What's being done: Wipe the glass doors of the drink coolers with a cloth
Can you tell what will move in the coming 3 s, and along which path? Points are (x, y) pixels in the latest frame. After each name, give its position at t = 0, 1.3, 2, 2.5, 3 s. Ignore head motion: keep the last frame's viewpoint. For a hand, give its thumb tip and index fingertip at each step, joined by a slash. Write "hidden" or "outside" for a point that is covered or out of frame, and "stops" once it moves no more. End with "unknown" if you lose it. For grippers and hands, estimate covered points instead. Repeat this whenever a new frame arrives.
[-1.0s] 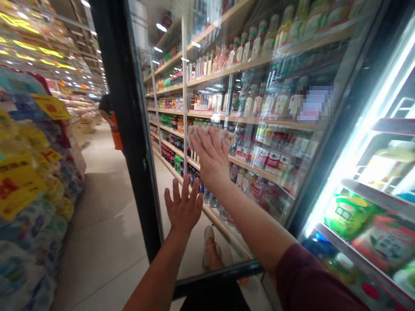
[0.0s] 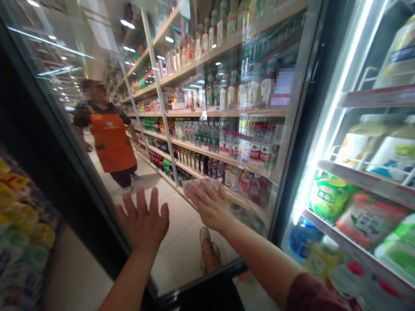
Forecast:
small pale cloth: (202, 187) (252, 179) (207, 209) (212, 208) (220, 193)
framed glass cooler door: (185, 125) (189, 132) (190, 128) stops
right hand: (202, 196)/(188, 185) (242, 188)/(251, 174) (206, 216)/(195, 206) (214, 213)/(211, 200) (218, 203)/(212, 189)

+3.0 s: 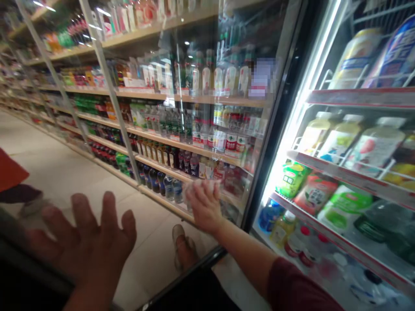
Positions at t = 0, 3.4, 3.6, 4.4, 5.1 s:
small pale cloth: (202, 190) hidden hidden outside outside
framed glass cooler door: (159, 117) outside outside stops

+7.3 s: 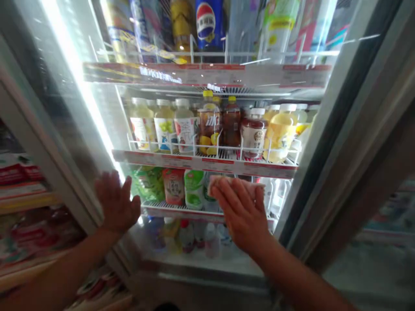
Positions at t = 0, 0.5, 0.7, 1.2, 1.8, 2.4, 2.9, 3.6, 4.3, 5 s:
small pale cloth: (233, 187) (224, 210) (196, 188) (159, 179) (117, 159) (66, 142) (134, 165) (133, 140) (105, 125) (121, 136)
left hand: (140, 196)/(129, 179) (140, 196)/(132, 176) (149, 204)/(130, 188) (163, 201)/(174, 189) (123, 171)/(129, 148) (128, 166)/(108, 138) (149, 180)/(142, 157) (163, 170)/(158, 143) (157, 156)/(142, 123) (146, 160)/(147, 136)
right hand: (227, 210)/(214, 192) (224, 228)/(206, 213) (197, 207)/(179, 188) (209, 160)/(200, 126) (225, 155)/(221, 123) (227, 157)/(226, 125) (227, 156)/(224, 124) (228, 159)/(226, 128) (233, 158)/(227, 128) (231, 159)/(228, 129)

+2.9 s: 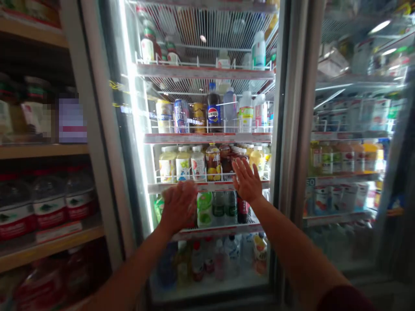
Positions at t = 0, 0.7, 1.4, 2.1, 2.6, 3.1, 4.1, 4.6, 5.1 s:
small pale cloth: (182, 190) (183, 175) (176, 169) (178, 174) (209, 169) (212, 187) (216, 217) (194, 200) (194, 199)
left hand: (188, 200)/(189, 184) (199, 191)/(198, 175) (198, 182)/(195, 166) (189, 186)/(193, 172) (206, 177)/(215, 166) (212, 199)/(226, 192) (205, 220)/(221, 213) (197, 220)/(209, 207) (201, 219)/(208, 206)
right hand: (234, 178)/(234, 163) (235, 179)/(234, 164) (238, 178)/(235, 164) (237, 179)/(236, 164) (239, 192)/(238, 177) (243, 210)/(243, 198) stops

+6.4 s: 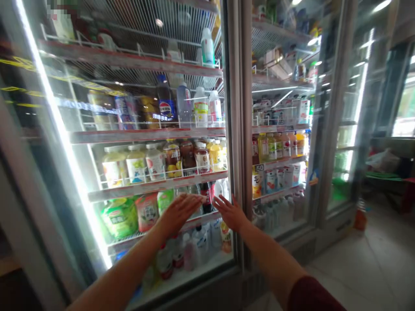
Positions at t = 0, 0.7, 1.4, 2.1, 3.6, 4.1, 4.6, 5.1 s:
small pale cloth: (193, 200) (202, 194) (194, 187) (193, 197) (188, 182) (197, 170) (214, 186) (182, 186)
left hand: (183, 204)/(198, 193) (195, 202)/(207, 191) (189, 199)/(201, 187) (186, 209)/(201, 197) (192, 196)/(199, 182) (204, 186)/(211, 172) (211, 196)/(223, 185) (184, 196)/(189, 179)
right hand: (225, 213)/(212, 203) (221, 212)/(211, 204) (221, 214)/(211, 204) (222, 218)/(210, 204) (229, 212)/(220, 204) (239, 194)/(234, 181) (239, 201)/(235, 186) (206, 209)/(199, 191)

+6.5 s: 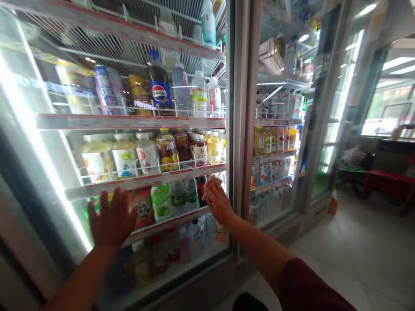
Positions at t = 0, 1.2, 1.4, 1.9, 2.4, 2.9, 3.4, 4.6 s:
small pale cloth: (213, 184) (173, 184) (154, 199) (167, 217) (187, 205) (217, 178) (221, 181) (180, 177)
left hand: (139, 207)/(126, 193) (136, 208)/(126, 194) (131, 210)/(118, 197) (130, 210)/(121, 193) (132, 209)/(120, 192) (132, 208)/(118, 192) (131, 209)/(117, 192) (142, 213)/(128, 196)
right hand: (208, 197)/(206, 184) (165, 198)/(150, 187) (156, 209)/(139, 202) (165, 220)/(143, 223) (190, 211)/(173, 214) (213, 188)/(213, 176) (216, 192)/(214, 180) (172, 192)/(167, 174)

